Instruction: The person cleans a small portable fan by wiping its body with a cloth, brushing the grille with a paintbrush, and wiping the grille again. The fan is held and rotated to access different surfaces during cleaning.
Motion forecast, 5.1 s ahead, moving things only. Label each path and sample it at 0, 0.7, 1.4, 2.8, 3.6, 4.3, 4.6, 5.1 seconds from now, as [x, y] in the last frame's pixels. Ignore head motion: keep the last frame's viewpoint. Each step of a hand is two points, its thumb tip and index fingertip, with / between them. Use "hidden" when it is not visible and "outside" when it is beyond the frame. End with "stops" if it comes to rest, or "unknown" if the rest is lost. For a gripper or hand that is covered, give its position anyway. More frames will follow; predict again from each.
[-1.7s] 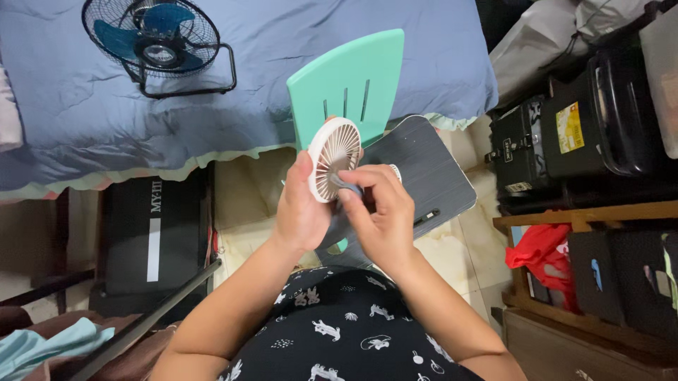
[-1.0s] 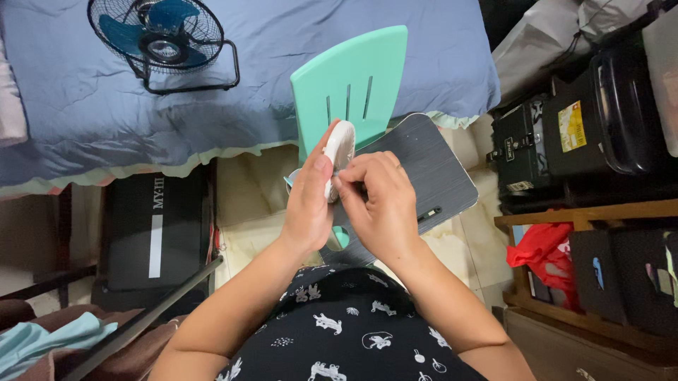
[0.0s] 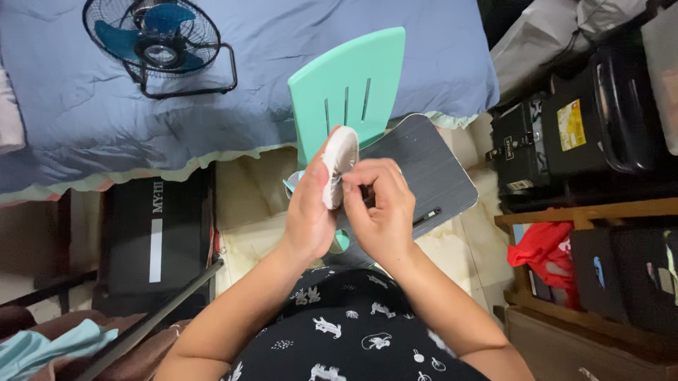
round white fan grille: [340, 164] [340, 164] [347, 165] [344, 167] [350, 162] [353, 154] stops
left hand: [317, 165]/[343, 135] [322, 166]/[342, 132] [329, 170]/[348, 138] [304, 163]/[345, 129] [332, 165]/[354, 133] [329, 157]/[355, 134] [333, 157]/[356, 132] [336, 156]/[355, 131]

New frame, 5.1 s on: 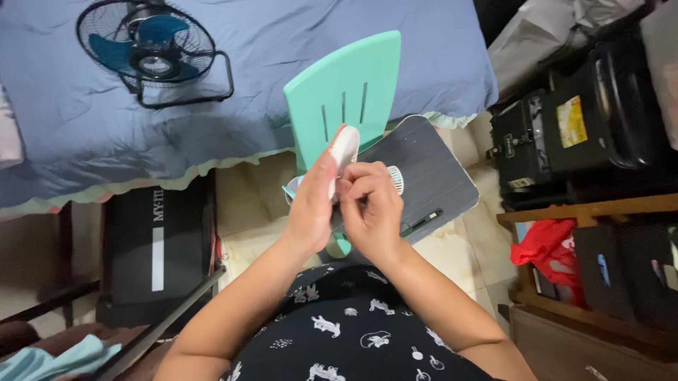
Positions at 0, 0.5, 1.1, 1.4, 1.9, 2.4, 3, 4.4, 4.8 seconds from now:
round white fan grille: [343, 157] [343, 162] [338, 168] [331, 169] [341, 164] [338, 162] [341, 174] [332, 177] [328, 175]
blue-grey cloth: [338, 218] [339, 217] [333, 222] [346, 219] [337, 236] [333, 226] [347, 228] [363, 189] [343, 216]
left hand: [326, 161]/[345, 136] [325, 161]/[347, 138] [320, 164]/[346, 145] [295, 155]/[341, 143] [317, 165]/[342, 139] [316, 166]/[340, 140] [305, 165]/[343, 142] [294, 186]/[326, 141] [301, 190]/[320, 133]
right hand: [340, 180]/[353, 190] [344, 182]/[358, 191] [337, 188]/[351, 196] [355, 195]/[378, 190] [335, 194]/[353, 202] [332, 193]/[349, 202] [352, 185]/[374, 188] [387, 143]/[381, 135] [348, 191]/[349, 183]

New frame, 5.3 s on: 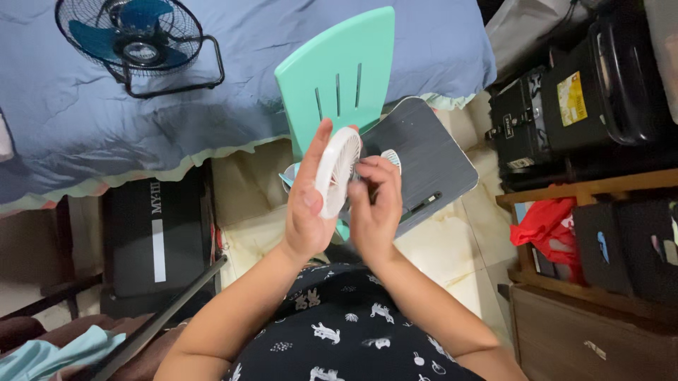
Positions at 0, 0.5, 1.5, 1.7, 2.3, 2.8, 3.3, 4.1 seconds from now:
round white fan grille: [338, 171] [361, 182] [352, 175] [360, 179] [402, 172] [393, 170] [381, 164] [381, 198]
blue-grey cloth: [352, 199] [361, 209] [362, 214] [350, 217] [350, 217] [350, 217] [350, 217] hidden
small white gooseneck fan with teal clip: [390, 162] [390, 162] [390, 162] [390, 162] [390, 162] [360, 149] [378, 131] [362, 208]
left hand: [310, 193]/[329, 122] [333, 208]/[352, 127] [318, 164]/[353, 145] [332, 167]/[363, 158] [372, 169]/[381, 170] [360, 176]/[368, 179] [359, 168]/[372, 164] [358, 186]/[376, 183]
right hand: [356, 180]/[360, 170] [380, 169]/[389, 167] [377, 173]/[385, 160] [374, 183]/[384, 161] [385, 189]/[417, 160] [386, 174]/[399, 165] [369, 186]/[391, 151] [353, 241]/[374, 183]

